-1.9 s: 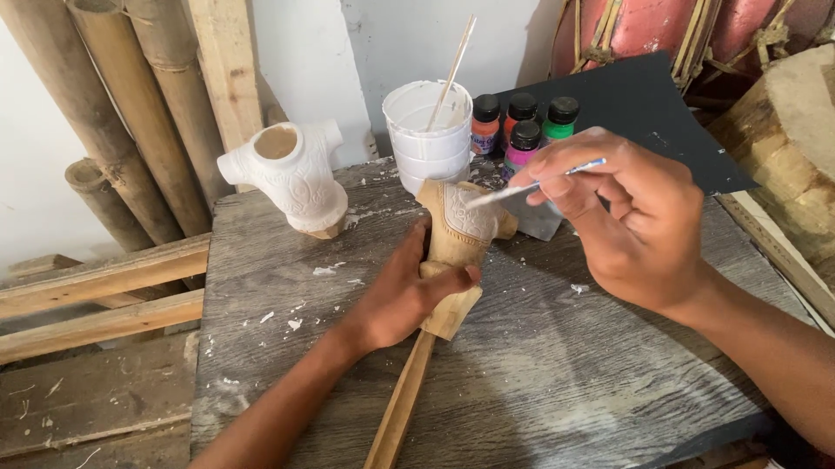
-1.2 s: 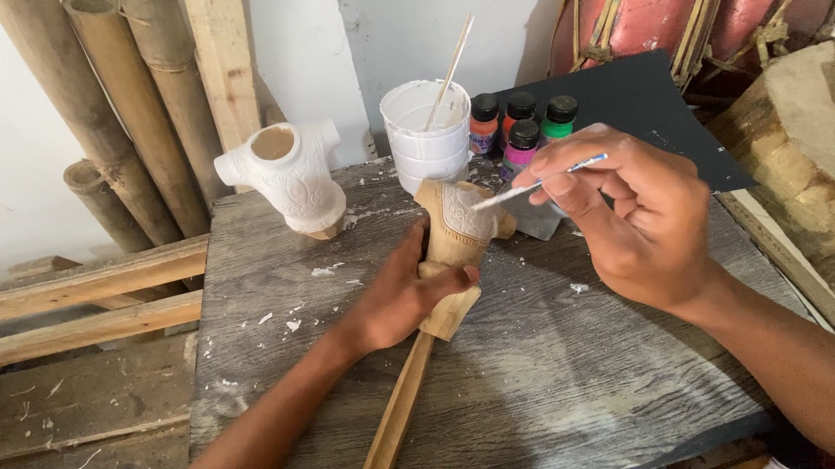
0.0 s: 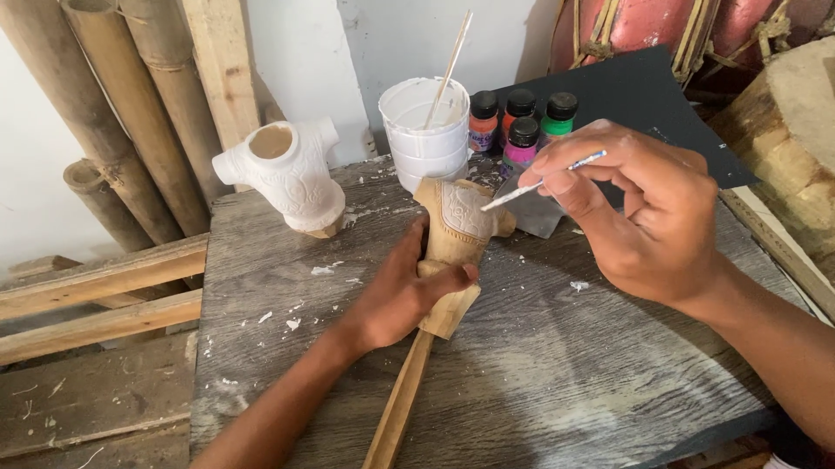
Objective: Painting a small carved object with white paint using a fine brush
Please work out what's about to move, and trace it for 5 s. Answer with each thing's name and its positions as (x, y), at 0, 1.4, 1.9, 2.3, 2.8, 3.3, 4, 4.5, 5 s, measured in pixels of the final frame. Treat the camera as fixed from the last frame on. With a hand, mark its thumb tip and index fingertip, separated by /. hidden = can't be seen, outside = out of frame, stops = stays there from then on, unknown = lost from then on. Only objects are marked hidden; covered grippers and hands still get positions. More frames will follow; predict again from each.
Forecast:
fine blue-handled paintbrush: (543, 182) (543, 167) (542, 155) (546, 153) (542, 151) (541, 151) (539, 151) (543, 145) (545, 155)
left hand: (472, 269)/(462, 223) (471, 271)/(428, 209) (475, 272)/(468, 237) (474, 273)/(429, 212) (475, 272)/(470, 237) (472, 268)/(469, 232) (475, 268)/(466, 234) (476, 265)/(466, 224) (475, 268)/(470, 227)
right hand: (554, 176)/(548, 171) (562, 161)/(550, 151) (562, 147)/(549, 143) (566, 147)/(554, 136) (561, 146)/(550, 138) (564, 145)/(553, 141) (558, 152)/(547, 144) (563, 139)/(548, 135) (570, 145)/(556, 141)

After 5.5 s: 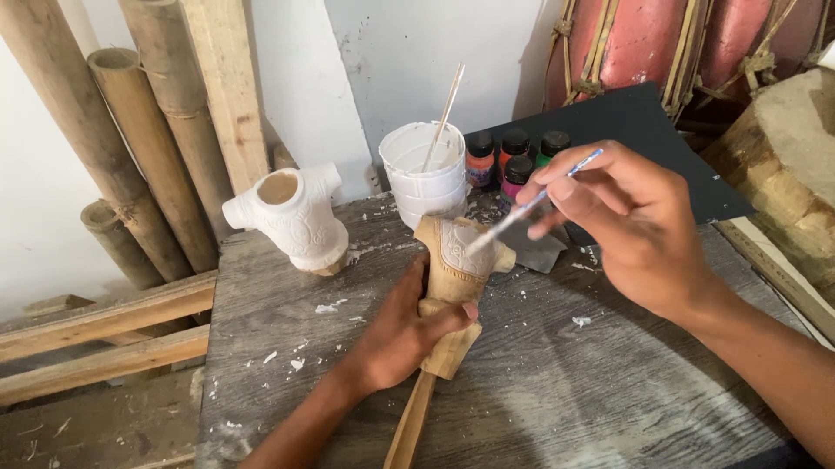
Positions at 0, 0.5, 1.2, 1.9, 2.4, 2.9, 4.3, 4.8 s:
fine blue-handled paintbrush: (535, 201) (533, 200) (535, 206) (536, 211) (536, 213) (534, 213) (511, 118) (437, 144)
left hand: (473, 305)/(454, 249) (472, 305)/(463, 253) (470, 307)/(465, 265) (470, 307)/(464, 267) (468, 305)/(469, 266) (463, 304)/(467, 279) (459, 307)/(462, 270) (463, 313)/(453, 279)
right hand: (556, 194)/(540, 185) (554, 194)/(538, 190) (557, 198)/(543, 191) (552, 206)/(542, 194) (553, 209)/(539, 200) (552, 206)/(540, 199) (515, 110)/(535, 85) (438, 145)/(426, 143)

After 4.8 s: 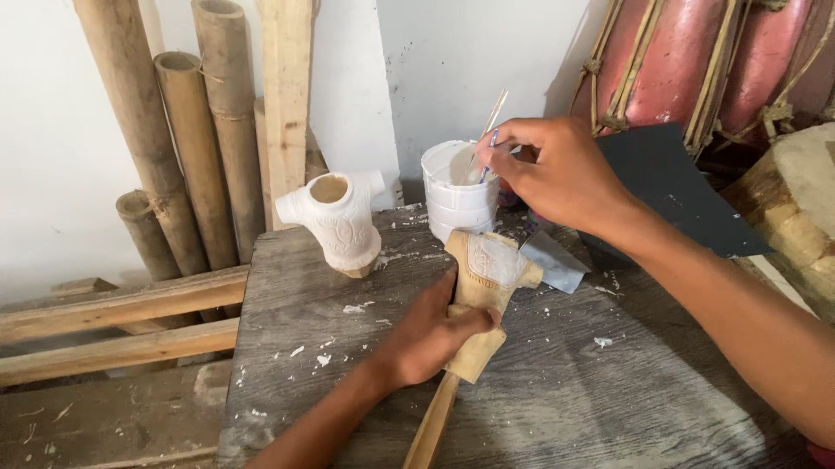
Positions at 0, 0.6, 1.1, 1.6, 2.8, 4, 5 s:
fine blue-handled paintbrush: (487, 160) (475, 172) (475, 174) (514, 132) (566, 134) (571, 147) (572, 192)
right hand: (488, 161)/(476, 159) (484, 165)/(474, 166) (476, 167)/(474, 161) (553, 76)/(535, 97) (584, 118)/(598, 108) (600, 130)/(605, 136) (603, 178)/(602, 177)

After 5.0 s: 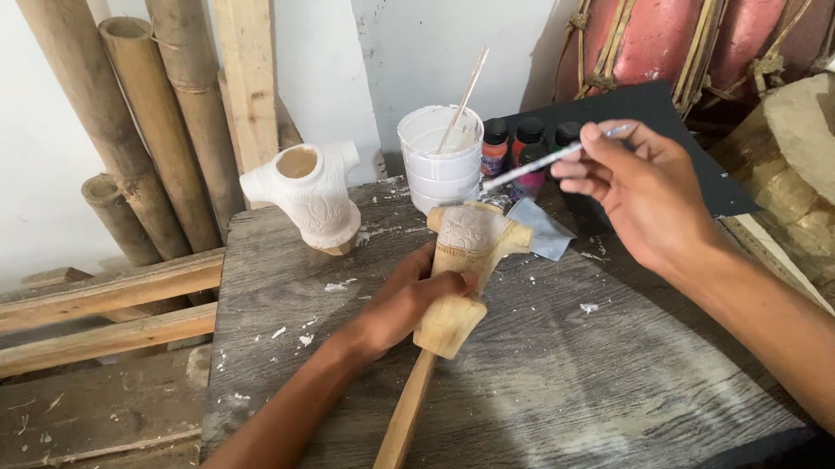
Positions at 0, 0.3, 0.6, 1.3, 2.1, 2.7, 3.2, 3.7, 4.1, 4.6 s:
fine blue-handled paintbrush: (556, 156) (559, 186) (569, 187) (583, 193) (590, 196) (588, 201) (594, 197) (588, 205) (582, 215) (586, 219)
left hand: (472, 282)/(479, 272) (474, 281)/(482, 266) (477, 280)/(488, 265) stops
right hand: (587, 139)/(586, 138) (586, 163)/(587, 161) (584, 180)/(594, 160) (595, 187)/(599, 180) (599, 194)/(602, 185) (595, 198)/(600, 191) (595, 196)/(601, 187) (588, 207)/(595, 196) (588, 217)/(589, 207) (591, 230)/(595, 214)

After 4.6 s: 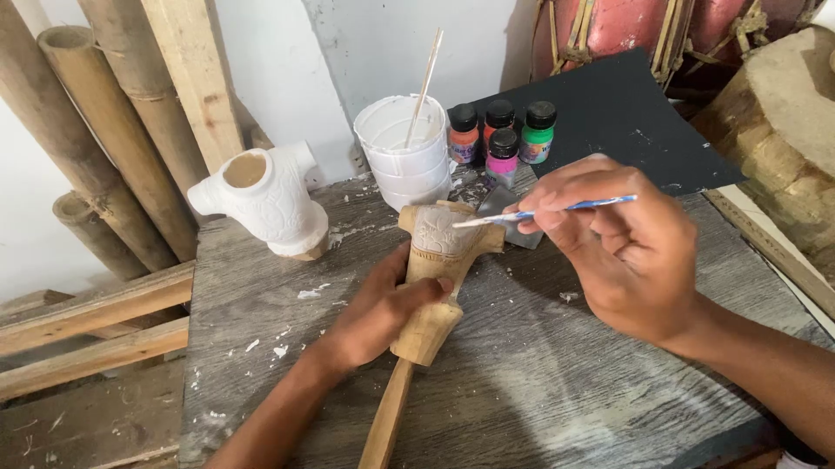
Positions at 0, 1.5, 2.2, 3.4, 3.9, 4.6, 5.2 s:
fine blue-handled paintbrush: (544, 212) (537, 219) (546, 215) (552, 203) (547, 202) (554, 193) (556, 190)
right hand: (550, 223)/(553, 206) (540, 227)/(536, 213) (553, 222)/(542, 210) (556, 208)/(549, 198) (552, 210)/(541, 198) (556, 193)/(550, 183) (559, 194)/(551, 181)

